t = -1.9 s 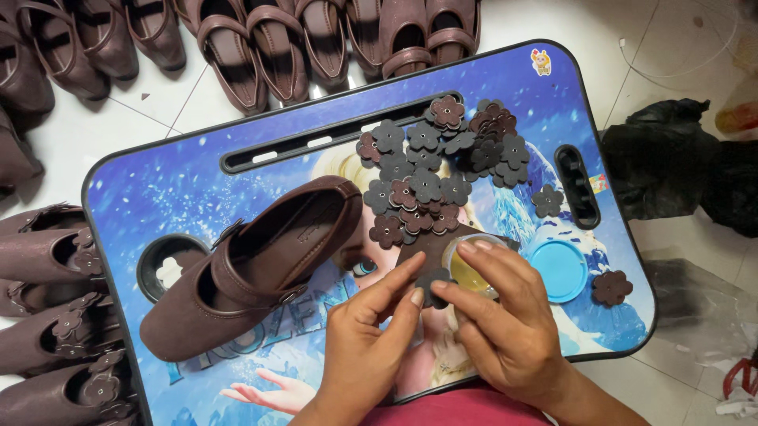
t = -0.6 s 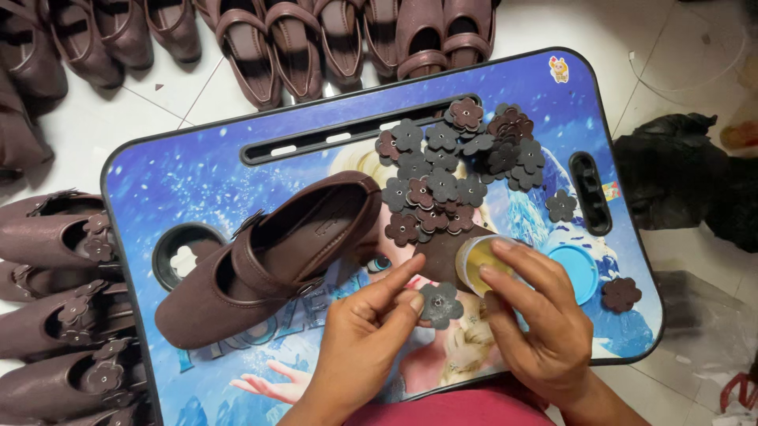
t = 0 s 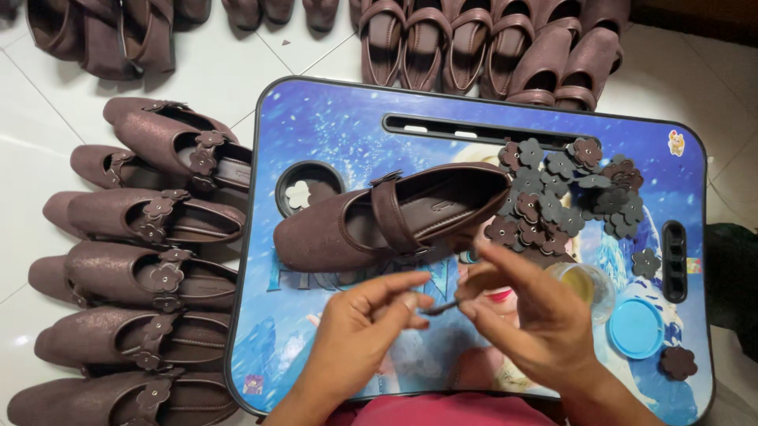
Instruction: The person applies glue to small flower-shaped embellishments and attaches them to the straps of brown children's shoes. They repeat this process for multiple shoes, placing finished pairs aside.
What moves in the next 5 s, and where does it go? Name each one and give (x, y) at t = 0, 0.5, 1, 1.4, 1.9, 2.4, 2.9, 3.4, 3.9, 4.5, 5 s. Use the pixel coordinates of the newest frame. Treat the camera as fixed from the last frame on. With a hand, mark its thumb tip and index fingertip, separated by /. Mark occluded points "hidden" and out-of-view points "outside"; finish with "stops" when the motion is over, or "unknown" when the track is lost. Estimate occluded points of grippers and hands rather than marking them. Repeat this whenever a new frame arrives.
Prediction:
brown strapped shoe: (388, 220) (383, 216) (388, 213) (389, 213) (391, 214) (392, 215) (389, 219) (367, 222) (389, 217) stops
leather flower embellishment: (441, 309) (407, 235) (410, 231) (408, 229) (408, 228) (410, 240) (401, 242) (373, 246) (387, 239) stops
leather flower embellishment: hidden hidden hidden hidden hidden hidden hidden hidden (607, 216) (484, 283) (471, 282)
left hand: (408, 299)/(421, 275) (384, 226)/(375, 183) (399, 234)/(374, 169) (399, 233)/(374, 169) (401, 231)/(380, 173) (406, 241)/(387, 185) (410, 255)/(385, 184) (346, 266)/(315, 198) (341, 269)/(290, 210) (476, 284)/(483, 265) (466, 285)/(470, 263)
right hand: (467, 309)/(483, 238) (433, 231)/(442, 158) (433, 228)/(444, 163) (432, 229)/(444, 168) (430, 227)/(443, 166) (416, 231)/(437, 154) (548, 279)/(609, 190) (618, 261)/(666, 200) (596, 228)/(654, 159) (529, 332)/(552, 291) (525, 352)/(556, 325)

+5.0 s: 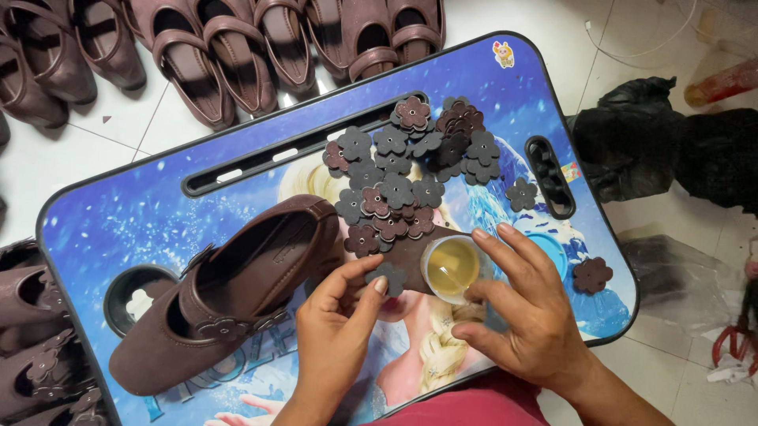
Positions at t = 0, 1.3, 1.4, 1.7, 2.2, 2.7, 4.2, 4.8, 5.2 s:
brown strapped shoe: (225, 296) (225, 296) (225, 296) (225, 296) (225, 296) (236, 289) (258, 313) (260, 310) (261, 308)
leather flower embellishment: (220, 328) (220, 328) (220, 328) (220, 328) (220, 328) (237, 316) hidden hidden hidden
leather flower embellishment: (386, 279) (409, 293) (406, 288) (408, 288) (406, 310) (366, 274) (314, 291) (320, 302) (320, 306)
left hand: (381, 286)/(379, 260) (392, 295)/(380, 250) (389, 294)/(377, 248) (389, 293)/(377, 246) (384, 305)/(381, 252) (210, 287)/(181, 255) (312, 322)/(242, 258) stops
right hand: (451, 332)/(472, 289) (444, 310)/(421, 282) (441, 317)/(418, 290) (437, 320)/(413, 292) (428, 319)/(435, 290) (402, 272)/(384, 194) (345, 285)/(309, 211) (348, 302)/(324, 221) (345, 302)/(321, 221)

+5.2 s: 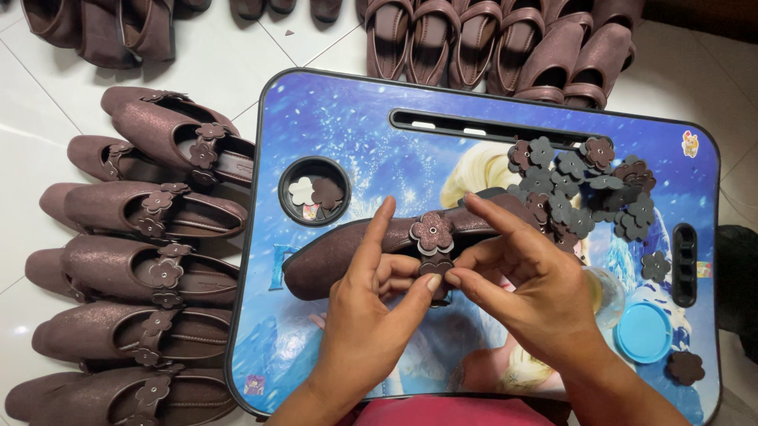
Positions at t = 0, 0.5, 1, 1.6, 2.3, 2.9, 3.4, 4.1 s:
brown strapped shoe: (405, 246) (407, 245) (403, 236) (409, 218) (409, 220) (398, 224) (417, 211) (426, 221)
leather flower embellishment: hidden hidden hidden (404, 238) (411, 246) (415, 251) (426, 268) hidden
leather flower embellishment: (437, 272) (433, 266) (430, 252) (413, 202) (415, 200) (429, 213) (445, 228) hidden
left hand: (432, 282)/(386, 202) (428, 273)/(386, 202) (419, 251)/(395, 193) (415, 189)/(390, 151) (420, 192)/(396, 147) (344, 220)/(295, 163) (343, 219)/(282, 167) (427, 231)/(414, 178)
right hand: (457, 281)/(473, 202) (442, 289)/(465, 193) (453, 278)/(498, 177) (408, 244)/(468, 131) (410, 271)/(444, 166) (419, 228)/(387, 197) (473, 218)/(513, 129) (448, 211)/(471, 144)

